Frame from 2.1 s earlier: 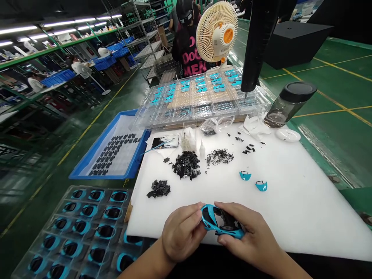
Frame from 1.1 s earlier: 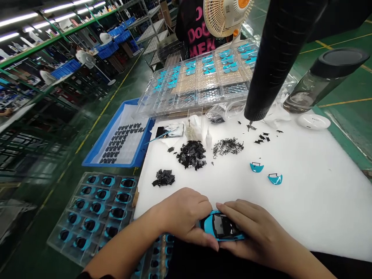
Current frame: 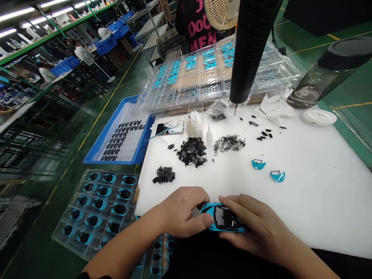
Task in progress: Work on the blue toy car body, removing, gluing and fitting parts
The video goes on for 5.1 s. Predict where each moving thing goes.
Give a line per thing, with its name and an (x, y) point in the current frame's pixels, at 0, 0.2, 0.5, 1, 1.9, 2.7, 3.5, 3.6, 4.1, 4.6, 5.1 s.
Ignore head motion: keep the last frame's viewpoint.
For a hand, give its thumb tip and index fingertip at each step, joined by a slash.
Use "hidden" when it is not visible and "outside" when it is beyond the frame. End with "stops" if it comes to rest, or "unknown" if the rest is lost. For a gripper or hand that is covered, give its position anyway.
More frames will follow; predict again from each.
blue toy car body: (224, 218) (225, 217) (225, 218) (225, 220) (252, 217) (260, 222) (258, 228) (258, 228) (259, 231) (256, 231) (252, 229)
left hand: (214, 219)/(208, 210) (209, 210)/(208, 212) (209, 211)/(209, 213) (207, 209)/(212, 211) (243, 226)/(238, 222) (249, 243)/(247, 232) (248, 254)/(249, 239) (247, 254)/(250, 239) (244, 257)/(250, 244) (243, 253)/(245, 240) (242, 252)/(245, 241)
right hand: (227, 231)/(222, 199) (228, 231)/(222, 198) (227, 230)/(222, 198) (228, 232)/(223, 199) (267, 184)/(251, 182) (274, 183)/(256, 184) (266, 181)/(250, 187) (265, 182)/(249, 188) (268, 186)/(250, 189) (269, 198)/(246, 190) (258, 197)/(242, 191)

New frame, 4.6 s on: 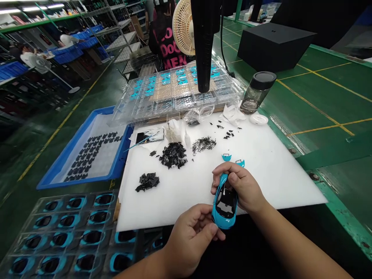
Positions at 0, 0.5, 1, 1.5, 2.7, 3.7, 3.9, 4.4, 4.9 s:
blue toy car body: (225, 201) (223, 202) (223, 201) (224, 199) (202, 197) (199, 195) (199, 194) (197, 197) (195, 201)
left hand: (219, 223)/(221, 215) (218, 222)/(221, 216) (219, 222)/(221, 216) (220, 220)/(221, 215) (197, 165)/(205, 172) (192, 166)/(196, 168) (192, 166)/(196, 167) (190, 166)/(196, 167) (188, 169)/(192, 171)
right hand: (229, 173)/(216, 173) (223, 175)/(213, 175) (221, 172)/(212, 174) (221, 169)/(212, 173) (208, 187)/(193, 188) (205, 187)/(192, 186) (204, 188)/(191, 185) (205, 190)/(190, 187) (204, 193)/(190, 190)

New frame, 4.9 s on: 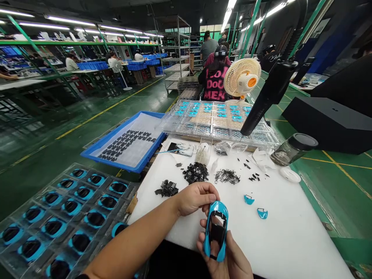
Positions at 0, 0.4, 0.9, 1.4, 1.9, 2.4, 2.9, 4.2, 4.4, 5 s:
blue toy car body: (216, 231) (217, 231) (217, 231) (217, 231) (217, 230) (217, 229) (222, 229) (221, 230) (218, 230) (227, 247)
left hand: (219, 197)/(218, 200) (219, 197)/(217, 200) (218, 198)/(217, 200) (219, 197)/(219, 198) (218, 197)/(218, 198) (219, 195)/(218, 198) (220, 196)/(219, 199) (217, 204)/(221, 199) (212, 218)/(215, 214) (200, 243)/(207, 239)
right hand: (227, 228)/(211, 218) (227, 228)/(210, 219) (226, 229)/(210, 219) (226, 228)/(212, 218) (226, 227)/(211, 218) (227, 225)/(211, 216) (229, 223)/(211, 215) (230, 223)/(212, 219) (224, 230)/(211, 223) (228, 258)/(228, 227)

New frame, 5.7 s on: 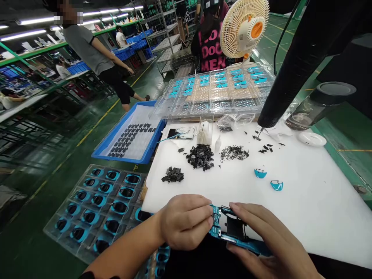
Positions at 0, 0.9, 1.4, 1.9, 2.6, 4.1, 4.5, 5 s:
blue toy car body: (235, 229) (237, 230) (238, 231) (233, 219) (233, 221) (236, 220) (237, 222) (235, 223)
left hand: (205, 223)/(211, 224) (205, 227)/(211, 231) (205, 226)/(211, 230) (220, 227)/(214, 209) (215, 201)/(213, 204) (214, 201)/(213, 207) (215, 204)/(213, 209) (214, 205)/(212, 210)
right hand: (238, 241)/(234, 211) (244, 238)/(248, 211) (243, 239)/(247, 211) (239, 217)/(228, 206) (248, 207)/(228, 218) (244, 200)/(230, 212) (247, 201)/(231, 215) (248, 205)/(231, 216)

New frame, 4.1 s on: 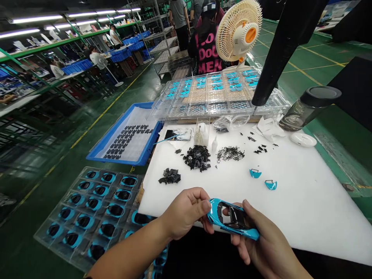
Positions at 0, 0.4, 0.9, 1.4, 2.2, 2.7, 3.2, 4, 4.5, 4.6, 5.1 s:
left hand: (210, 201)/(209, 208) (211, 204)/(210, 209) (211, 205)/(209, 210) (211, 204)/(209, 209) (212, 219)/(216, 212) (213, 226)/(217, 210) (210, 218)/(214, 214) (208, 215)/(213, 211) (210, 220)/(214, 211) (210, 220)/(215, 209) (204, 226)/(214, 214)
right hand: (240, 199)/(226, 212) (242, 200)/(227, 215) (243, 204)/(227, 216) (243, 205)/(227, 220) (236, 225)/(225, 205) (237, 210)/(221, 213) (240, 207)/(224, 216) (242, 209)/(224, 213) (235, 215)/(225, 208) (234, 219)/(225, 208) (235, 236)/(230, 207)

